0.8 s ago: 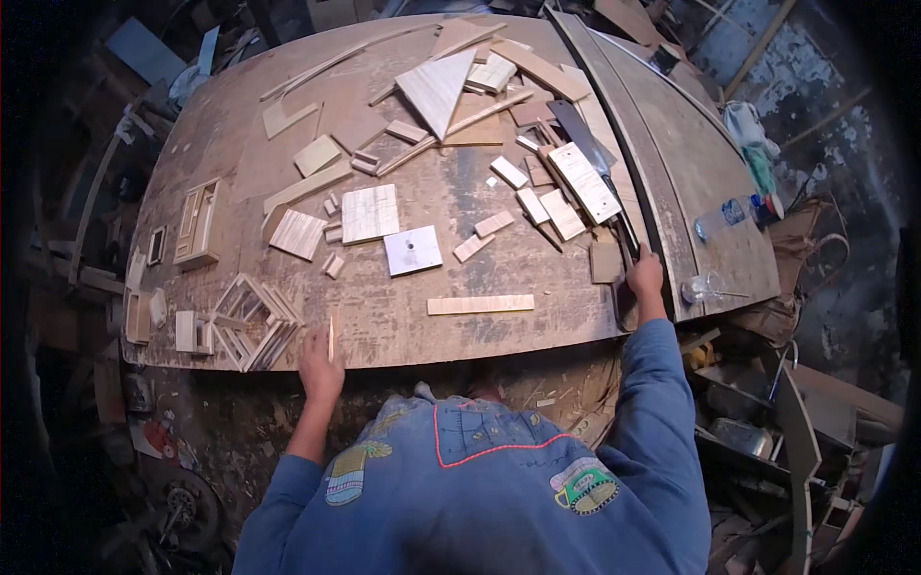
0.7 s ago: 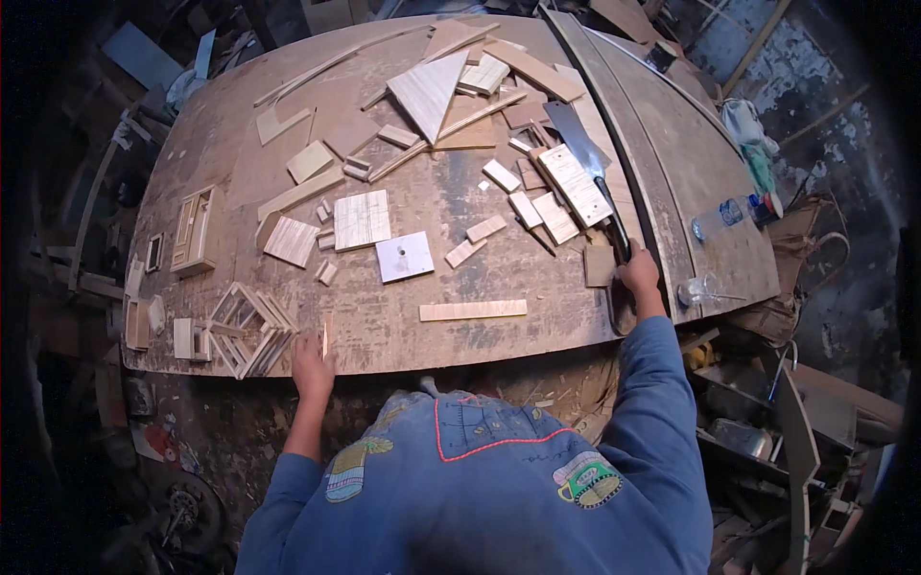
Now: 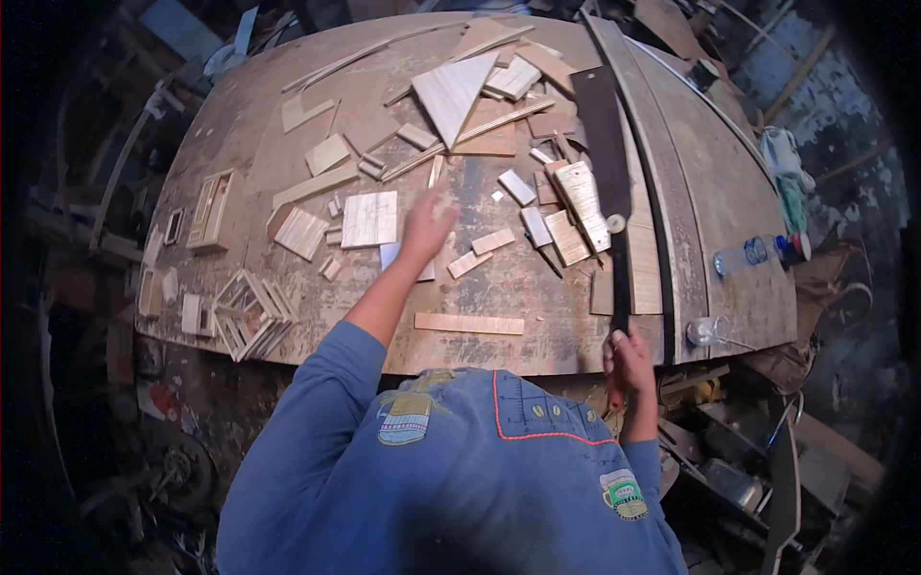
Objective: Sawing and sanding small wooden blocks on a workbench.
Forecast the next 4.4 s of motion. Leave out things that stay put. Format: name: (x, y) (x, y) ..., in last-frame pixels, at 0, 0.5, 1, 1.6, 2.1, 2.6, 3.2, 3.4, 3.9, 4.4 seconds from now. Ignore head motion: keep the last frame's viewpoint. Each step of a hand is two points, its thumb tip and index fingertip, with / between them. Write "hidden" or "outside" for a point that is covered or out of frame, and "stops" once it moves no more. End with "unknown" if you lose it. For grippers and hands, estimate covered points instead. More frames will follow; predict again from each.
Japanese pull saw with black and orange handle: (616, 227) (517, 336) (496, 406) (494, 420) (485, 424) (488, 420) (495, 409) (494, 394) (492, 378) (509, 406)
flat rectangular light wood strip: (469, 323) (469, 323) (456, 316) (498, 343) stops
left hand: (456, 211)/(445, 185) (500, 290)/(496, 298) (459, 329)/(458, 305) (480, 350)/(479, 337) (470, 349)/(472, 335) (474, 352)/(475, 335) (477, 355)/(478, 339) stops
right hand: (614, 333)/(610, 322) (516, 433)/(500, 420) (467, 474)/(469, 466) (477, 480)/(492, 464) (479, 482)/(493, 468) (478, 473)/(489, 469) (480, 462)/(490, 459) (479, 448)/(490, 446) (477, 434)/(490, 428) (476, 470)/(490, 452)

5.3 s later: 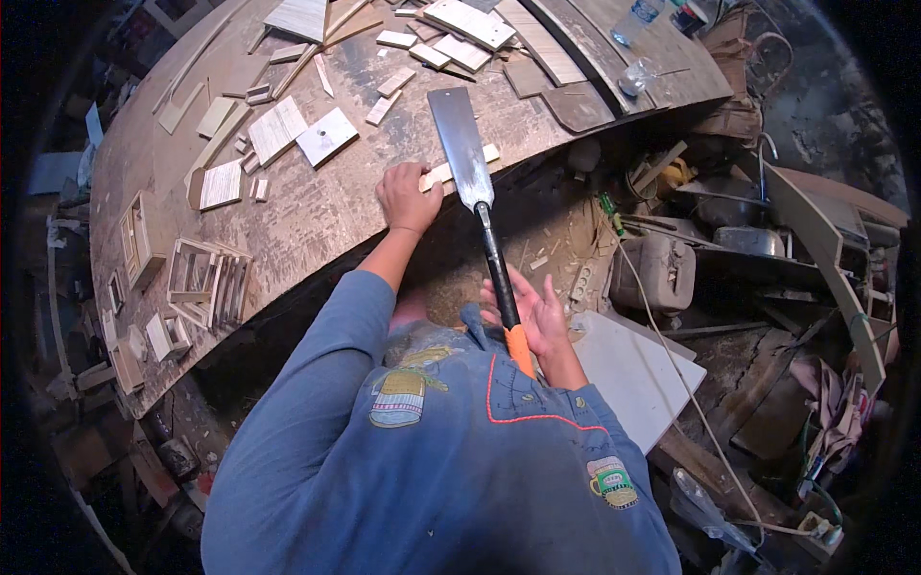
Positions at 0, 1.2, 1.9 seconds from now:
right hand: (552, 272)/(503, 268) (502, 322)/(499, 314) (517, 322)/(519, 321)

